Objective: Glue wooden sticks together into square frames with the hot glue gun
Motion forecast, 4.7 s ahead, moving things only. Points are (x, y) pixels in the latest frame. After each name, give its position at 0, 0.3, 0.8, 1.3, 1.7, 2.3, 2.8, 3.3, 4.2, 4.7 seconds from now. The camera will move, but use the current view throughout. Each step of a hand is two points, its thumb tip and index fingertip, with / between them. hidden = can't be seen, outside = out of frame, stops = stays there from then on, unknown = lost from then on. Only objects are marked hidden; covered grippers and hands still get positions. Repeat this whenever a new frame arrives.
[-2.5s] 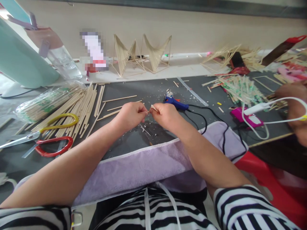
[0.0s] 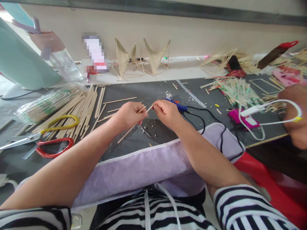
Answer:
thin wooden stick: (135, 124) (139, 121) (131, 118) (130, 121) (130, 125) (122, 115) (123, 115) (120, 112) (117, 116) (125, 122)
thin wooden stick: (141, 110) (139, 110) (125, 113) (133, 108) (137, 112) (116, 108) (122, 105) (120, 100) (118, 101) (129, 104)
left hand: (147, 115)/(144, 120) (150, 112)/(149, 117) (145, 109)/(141, 112) (144, 114)/(141, 115) (144, 118)/(142, 120) (136, 108)/(136, 110) (138, 108)/(137, 109) (135, 104)/(133, 106) (135, 105)/(131, 108) (140, 111)/(134, 117)
right hand: (154, 106)/(151, 110) (156, 101)/(156, 106) (153, 163)/(152, 167) (155, 107)/(157, 110) (152, 110)/(149, 111) (156, 104)/(159, 110) (143, 148)/(131, 138) (148, 116)/(144, 105) (144, 114)/(141, 114) (138, 101)/(138, 103)

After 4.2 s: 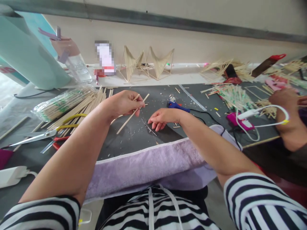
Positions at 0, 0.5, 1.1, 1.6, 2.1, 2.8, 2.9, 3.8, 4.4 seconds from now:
blue hot glue gun: (177, 106) (177, 106) (177, 106) (177, 106) (177, 106) (173, 105) (172, 105) (171, 99) (169, 101)
thin wooden stick: (133, 114) (139, 120) (160, 123) (162, 120) (158, 126) stops
thin wooden stick: (132, 101) (142, 104) (145, 106) (133, 115) (134, 113) (135, 111) (135, 111) (141, 100) (140, 100)
left hand: (147, 105)/(143, 108) (152, 110)/(146, 116) (149, 108)/(148, 114) (148, 94)/(148, 109) (145, 108)/(143, 109) (144, 108)/(143, 110) (144, 108)/(143, 110) (145, 100)/(144, 103) (144, 101)/(141, 103)
right hand: (151, 114)/(148, 115) (150, 102)/(149, 104) (151, 106)/(150, 101) (155, 104)/(153, 107) (147, 112)/(148, 112) (176, 107)/(173, 100) (177, 110)/(176, 102) (163, 106)/(163, 108) (162, 107)/(162, 110)

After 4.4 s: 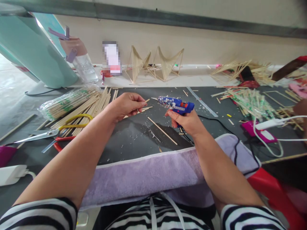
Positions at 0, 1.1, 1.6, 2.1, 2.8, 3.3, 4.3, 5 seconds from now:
blue hot glue gun: (177, 106) (177, 107) (178, 107) (178, 107) (177, 107) (176, 107) (196, 118) (196, 118)
thin wooden stick: (162, 131) (162, 131) (162, 131) (162, 131) (162, 131) (162, 131) (160, 128) (167, 113)
left hand: (148, 105)/(145, 107) (145, 109)/(144, 109) (145, 109)/(144, 108) (146, 109)/(144, 108) (146, 109)/(144, 108) (148, 108)/(146, 107) (148, 111)/(146, 110) (149, 109)/(148, 108)
right hand: (168, 112)/(168, 115) (169, 114)/(169, 119) (170, 114)/(172, 120) (170, 114)/(174, 122) (170, 115)/(174, 122) (168, 112)/(172, 115) (156, 125)/(158, 125) (167, 114)/(165, 113)

